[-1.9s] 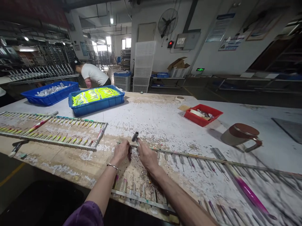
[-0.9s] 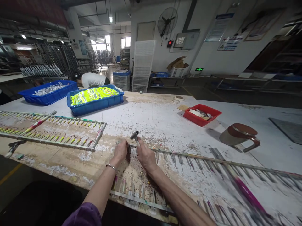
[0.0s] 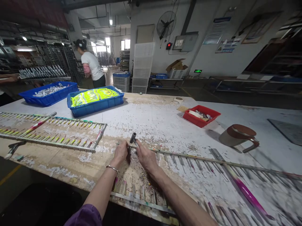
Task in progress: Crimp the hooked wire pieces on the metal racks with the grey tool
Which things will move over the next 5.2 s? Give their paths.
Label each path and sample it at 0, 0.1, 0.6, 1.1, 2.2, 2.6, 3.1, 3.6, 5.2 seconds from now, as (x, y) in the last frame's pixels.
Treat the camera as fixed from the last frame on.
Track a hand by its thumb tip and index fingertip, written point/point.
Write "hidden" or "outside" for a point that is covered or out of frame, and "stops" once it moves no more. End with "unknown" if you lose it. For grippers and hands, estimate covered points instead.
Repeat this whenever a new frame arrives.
grey metal hammer-like tool: (134, 138) (133, 137) (134, 136) (132, 143) (134, 136) (131, 143) (135, 136) (136, 139) (139, 140)
right hand: (136, 148)/(134, 140) (137, 148)/(134, 140) (137, 147)/(135, 139) (136, 149)/(133, 141) (137, 148)/(135, 139) (136, 149)/(133, 141) (137, 147)/(136, 139) (139, 148)/(137, 141) (143, 148)/(141, 141)

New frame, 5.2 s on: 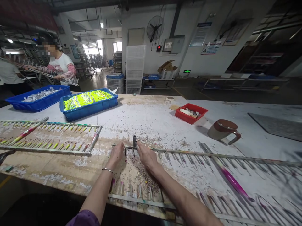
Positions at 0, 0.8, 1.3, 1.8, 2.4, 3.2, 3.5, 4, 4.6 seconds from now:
grey metal hammer-like tool: (135, 141) hidden hidden (153, 144) (138, 138) (138, 142) (137, 145) (137, 139) (138, 138)

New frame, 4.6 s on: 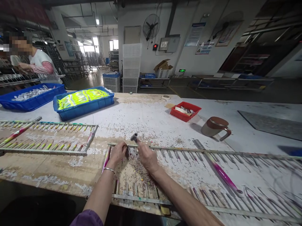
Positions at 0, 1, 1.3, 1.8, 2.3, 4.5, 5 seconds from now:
grey metal hammer-like tool: (134, 137) (130, 144) (129, 144) (133, 137) stops

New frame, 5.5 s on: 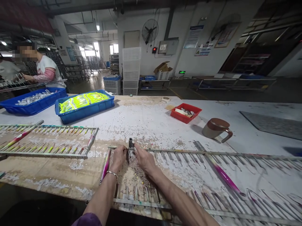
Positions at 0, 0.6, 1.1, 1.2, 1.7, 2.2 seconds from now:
grey metal hammer-like tool: (131, 143) (130, 145) (132, 139) (130, 145) (143, 142) (167, 165)
right hand: (135, 151)/(133, 144) (135, 152)/(132, 145) (136, 149)/(133, 142) (135, 150)/(133, 144) (148, 152)/(146, 145) (174, 179)/(169, 168)

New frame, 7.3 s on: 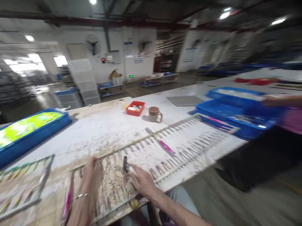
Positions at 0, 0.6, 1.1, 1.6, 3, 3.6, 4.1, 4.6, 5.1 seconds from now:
grey metal hammer-like tool: (126, 164) (101, 150) (100, 154) (100, 150) (101, 156) (103, 156) (103, 149) (101, 156) (102, 149)
left hand: (100, 158)/(100, 159) (97, 164)/(99, 166) stops
right hand: (131, 173)/(126, 166) (106, 159)/(105, 153) (105, 159)/(103, 154) (105, 157)/(103, 152) (107, 160)/(105, 154) (109, 158)/(106, 153) stops

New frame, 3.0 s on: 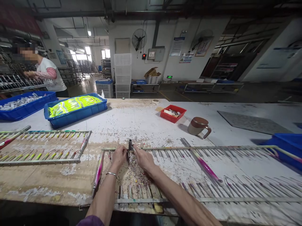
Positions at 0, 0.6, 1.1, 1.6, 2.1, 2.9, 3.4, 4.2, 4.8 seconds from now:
grey metal hammer-like tool: (130, 145) (132, 145) (134, 140) (131, 145) (133, 139) (133, 143) (135, 140) (132, 145) (142, 145)
right hand: (135, 150)/(133, 144) (138, 150)/(135, 144) (137, 149)/(135, 142) (137, 150)/(135, 144) (137, 149)/(135, 143) (138, 150)/(136, 144) (138, 150)/(136, 142) (137, 152)/(135, 145) (146, 154)/(144, 147)

